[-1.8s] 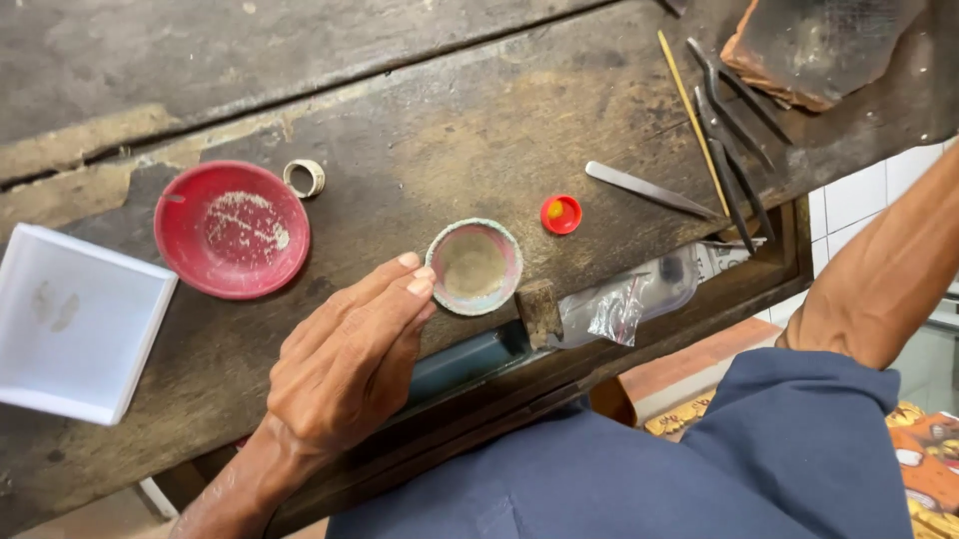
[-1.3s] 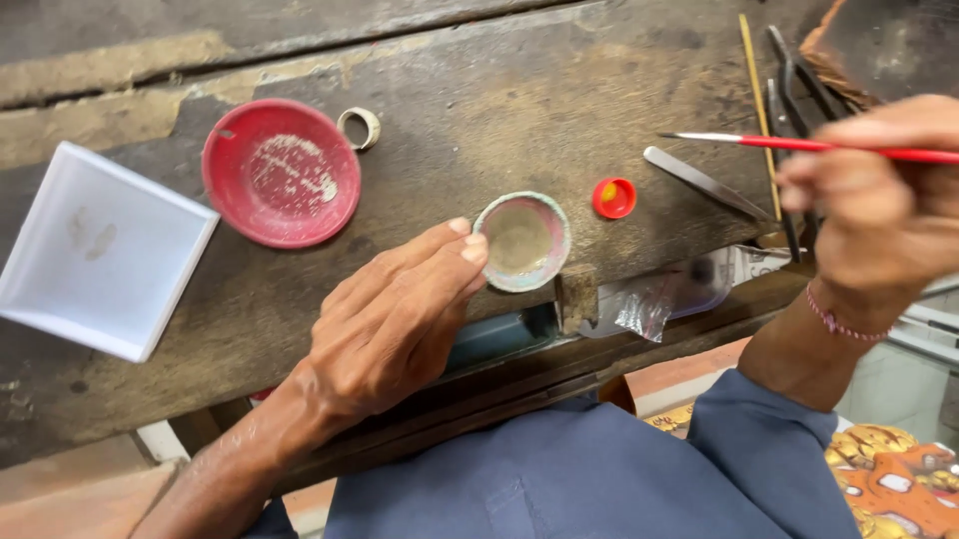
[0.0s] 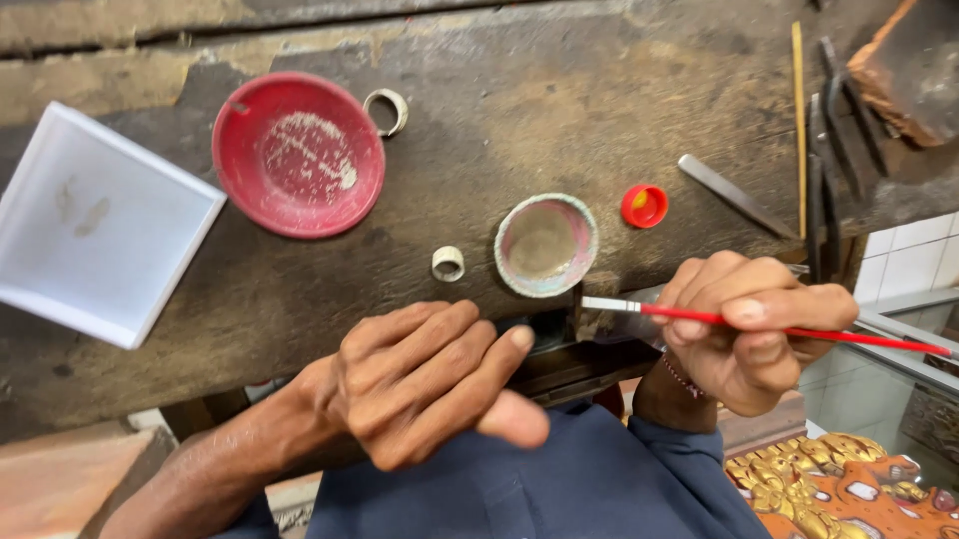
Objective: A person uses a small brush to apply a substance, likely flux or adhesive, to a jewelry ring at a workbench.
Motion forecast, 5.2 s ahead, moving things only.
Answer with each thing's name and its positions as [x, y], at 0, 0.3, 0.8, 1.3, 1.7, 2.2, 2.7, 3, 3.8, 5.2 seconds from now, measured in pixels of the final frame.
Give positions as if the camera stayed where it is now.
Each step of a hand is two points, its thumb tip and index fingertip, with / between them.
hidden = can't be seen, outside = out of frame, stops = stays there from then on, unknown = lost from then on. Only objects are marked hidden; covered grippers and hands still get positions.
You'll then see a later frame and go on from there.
thin red paintbrush: [757, 323] [680, 310] [666, 391] [721, 331] [767, 236] [751, 265] [758, 284] [773, 311] [788, 379] hidden
silver band ring: [448, 264] [448, 264] [448, 264] [448, 264] [448, 264] [418, 248] stops
left hand: [547, 425]/[510, 343] [556, 399]/[491, 377] [542, 450]/[556, 361] [518, 388]/[494, 330] [479, 319]/[436, 292] [431, 266]/[399, 252] [494, 368]/[473, 353] [555, 383]/[552, 355] [591, 362]/[607, 339] [562, 391]/[577, 368]
right hand: [759, 336]/[745, 319] [690, 321]/[688, 302] [673, 404]/[650, 385] [830, 390]/[751, 337] [752, 257]/[737, 233] [727, 266]/[725, 232] [742, 269]/[752, 238] [775, 281]/[788, 241] [679, 334]/[702, 352] unknown

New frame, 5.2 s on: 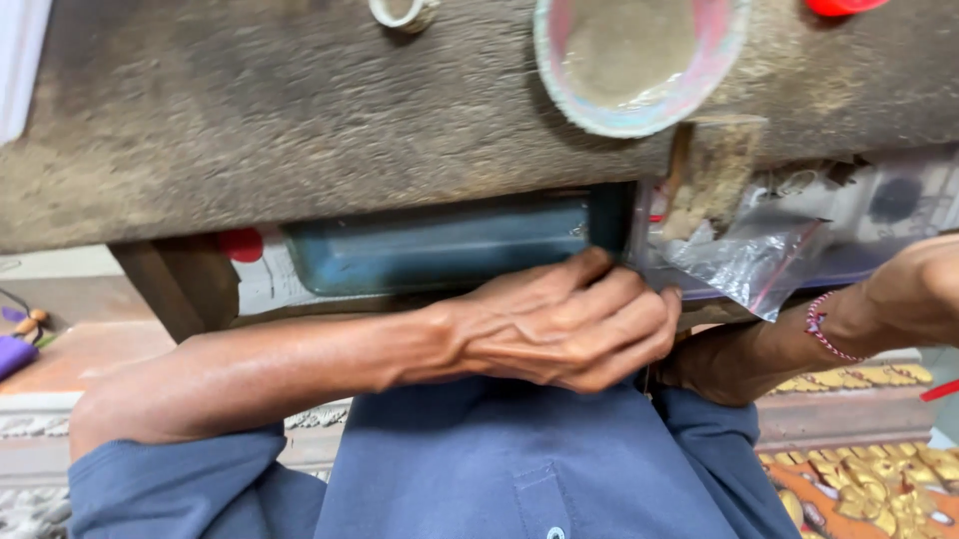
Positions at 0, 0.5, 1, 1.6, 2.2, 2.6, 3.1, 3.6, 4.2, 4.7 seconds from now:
wide patterned silver ring: outside outside outside outside outside outside outside outside [560, 141] [602, 223]
left hand: [650, 322]/[678, 293] [633, 352]/[643, 328] [592, 274]/[610, 245] [564, 228]/[508, 190] [488, 144]/[483, 102] [352, 1]/outside outside outside [507, 180]/[500, 180] [556, 257]/[562, 246]

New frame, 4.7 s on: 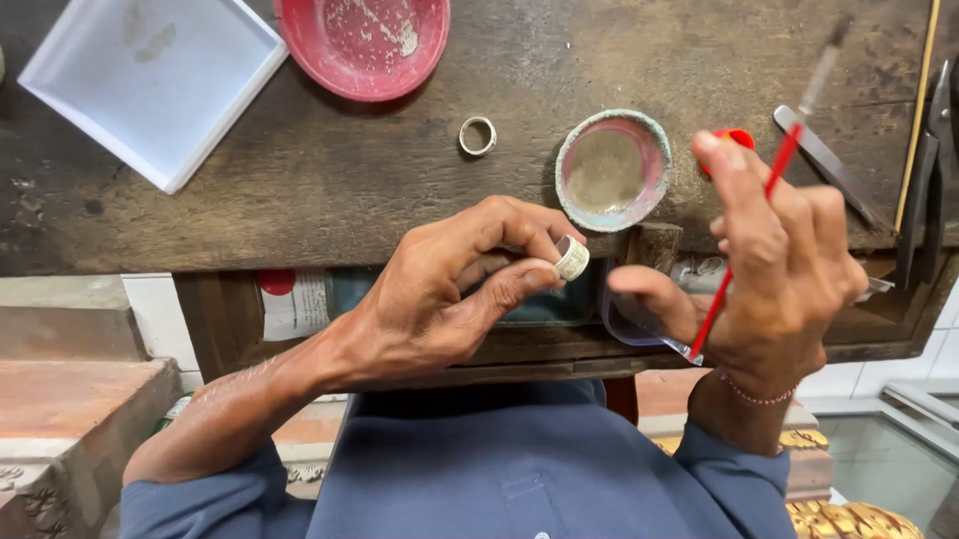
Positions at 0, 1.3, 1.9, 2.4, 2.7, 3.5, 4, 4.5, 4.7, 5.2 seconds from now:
thin red paintbrush: [767, 192] outside outside [899, 68] [720, 159] [741, 75] [731, 73] [732, 67] [720, 64] [731, 146]
wide patterned silver ring: [571, 258] [568, 233] [565, 226] [494, 178] [454, 141] [469, 155] [497, 95] [498, 146] [437, 117] [443, 133]
small pink and green cup: [613, 171] [613, 171] [613, 171] [613, 171] [613, 171] [632, 138] [629, 145] [640, 132] [629, 131] [677, 104]
small flat gray stone shard: hidden hidden hidden hidden [558, 130] [501, 116] [538, 91] [530, 103] stops
left hand: [546, 272]/[547, 269] [542, 243]/[550, 256] [540, 239]/[551, 249] [477, 202]/[489, 205] [436, 165]/[457, 168] [454, 181]/[466, 178] [481, 126]/[496, 126] [476, 174]/[495, 170] [420, 151]/[443, 143] [426, 174]/[438, 152]
right hand: [618, 278]/[724, 158] outside outside unknown

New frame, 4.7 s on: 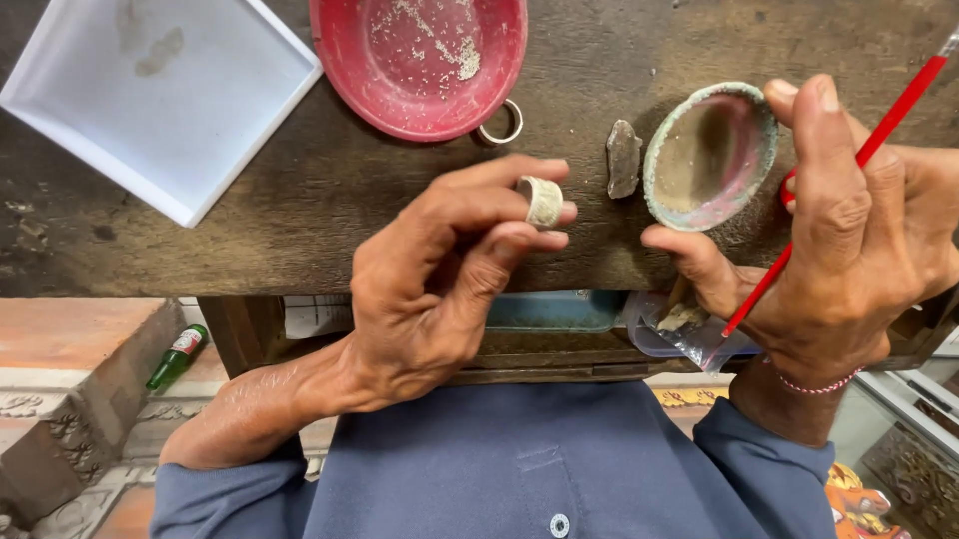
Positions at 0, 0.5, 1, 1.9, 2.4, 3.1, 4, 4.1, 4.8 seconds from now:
thin red paintbrush: [869, 150] [856, 244] [865, 243] [885, 148] [901, 168] [876, 219] [768, 204] [804, 220] [772, 202]
wide patterned silver ring: [541, 202] [538, 206] [533, 195] [556, 215] [573, 214] [648, 152] [663, 151] stops
small pink and green cup: [710, 157] [775, 140] [790, 146] [705, 152] [711, 172] [721, 171] stops
left hand: [518, 239]/[538, 221] [513, 247]/[526, 221] [511, 239]/[527, 214] [569, 260]/[547, 230] [584, 255]/[567, 226] [652, 192]/[631, 170] [645, 183]/[638, 173] stops
right hand: [648, 236]/[828, 96] [698, 224]/[930, 81] [715, 231]/[937, 80] [631, 231]/[818, 105] [634, 248]/[851, 119] [794, 207]/[804, 194] [718, 214]/[718, 177] [749, 217]/[748, 183] [742, 198]/[717, 168]

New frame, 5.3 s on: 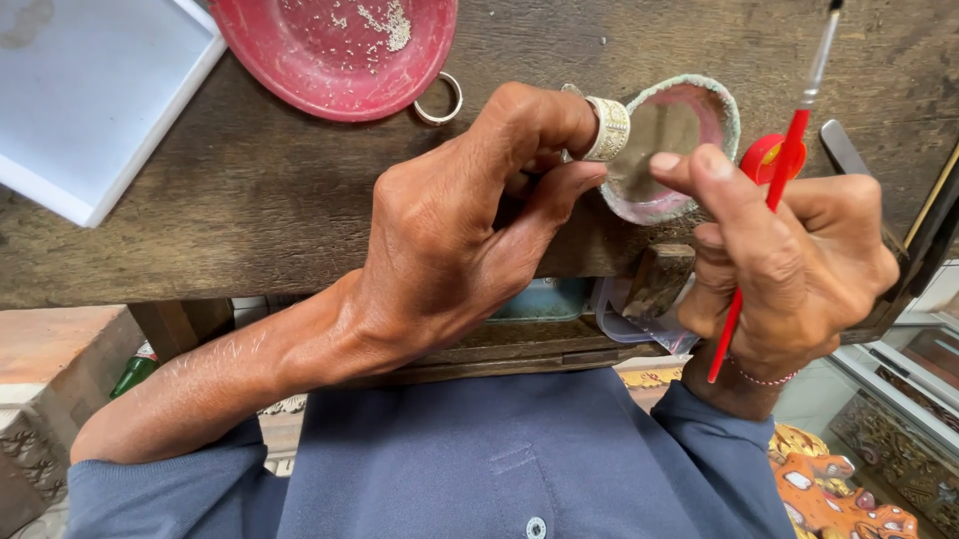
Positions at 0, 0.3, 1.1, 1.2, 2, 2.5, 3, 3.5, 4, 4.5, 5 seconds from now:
thin red paintbrush: [776, 187] [735, 186] [795, 195] [863, 182] [824, 144] [808, 134] [851, 145] [891, 300] [894, 283] [785, 321] [808, 332]
wide patterned silver ring: [607, 129] [609, 132] [590, 136] [578, 141] [570, 156] [542, 189] [536, 188] [537, 199] [540, 208] [541, 195] [532, 199]
left hand: [585, 160]/[577, 153] [588, 163]/[581, 152] [589, 178]/[572, 144] [578, 179]/[562, 153] [543, 175]/[554, 176] [534, 218]/[530, 195] [537, 218]/[533, 194] [539, 232]/[543, 207] [554, 250]/[536, 232] [568, 277]/[540, 217] [558, 257]/[531, 220]
right hand: [719, 168]/[709, 154] [703, 189]/[676, 160] [672, 242]/[723, 149] [670, 269]/[765, 139] [617, 234]/[793, 76] [603, 228]/[782, 71] [635, 233]/[831, 81] [955, 364]/[884, 196] [939, 300]/[855, 225] [750, 307]/[728, 272] [782, 324]/[745, 284]

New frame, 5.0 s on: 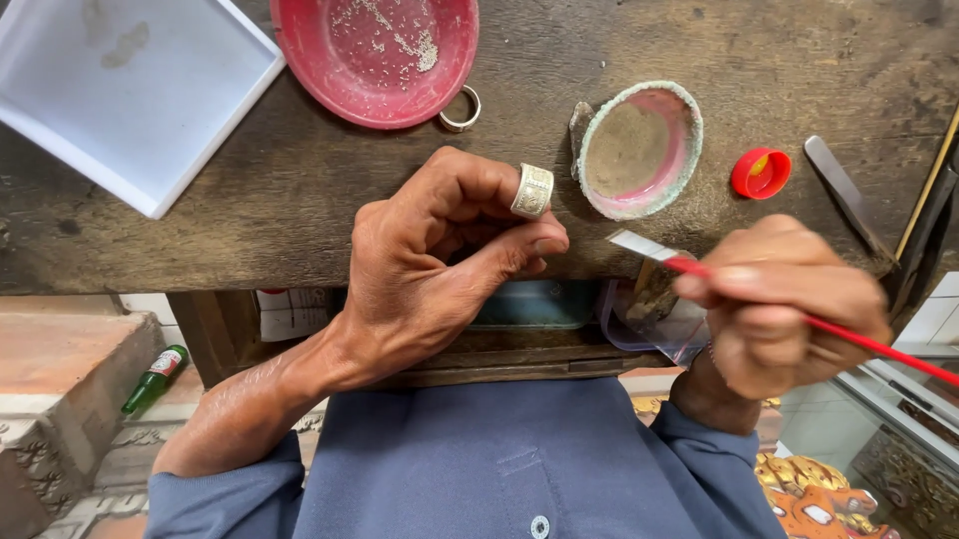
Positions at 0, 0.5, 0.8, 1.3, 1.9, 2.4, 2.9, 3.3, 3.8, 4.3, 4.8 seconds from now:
thin red paintbrush: [787, 313] [728, 121] [718, 112] [731, 99] [742, 104] [833, 189] [812, 268] [786, 276] [805, 254] [785, 217] [765, 211]
wide patterned silver ring: [532, 190] [530, 178] [530, 182] [531, 197] [532, 192] [539, 192] [545, 198] stops
left hand: [556, 243]/[532, 209] [538, 230]/[523, 192] [530, 227]/[523, 194] [530, 235]/[524, 211] [534, 223]/[523, 209] [530, 227]/[523, 205] [535, 234]/[534, 217] [536, 234]/[529, 222] [535, 233]/[528, 219] [519, 225]/[531, 196] [526, 225]/[532, 201]
right hand: [762, 305]/[729, 273] [608, 229]/[689, 88] [592, 226]/[685, 77] [598, 206]/[718, 40] [591, 223]/[723, 51] [818, 216]/[878, 129] [799, 269]/[820, 195] [741, 241]/[770, 215] [762, 239]/[769, 206] [734, 191]/[741, 175] [719, 183]/[727, 172]

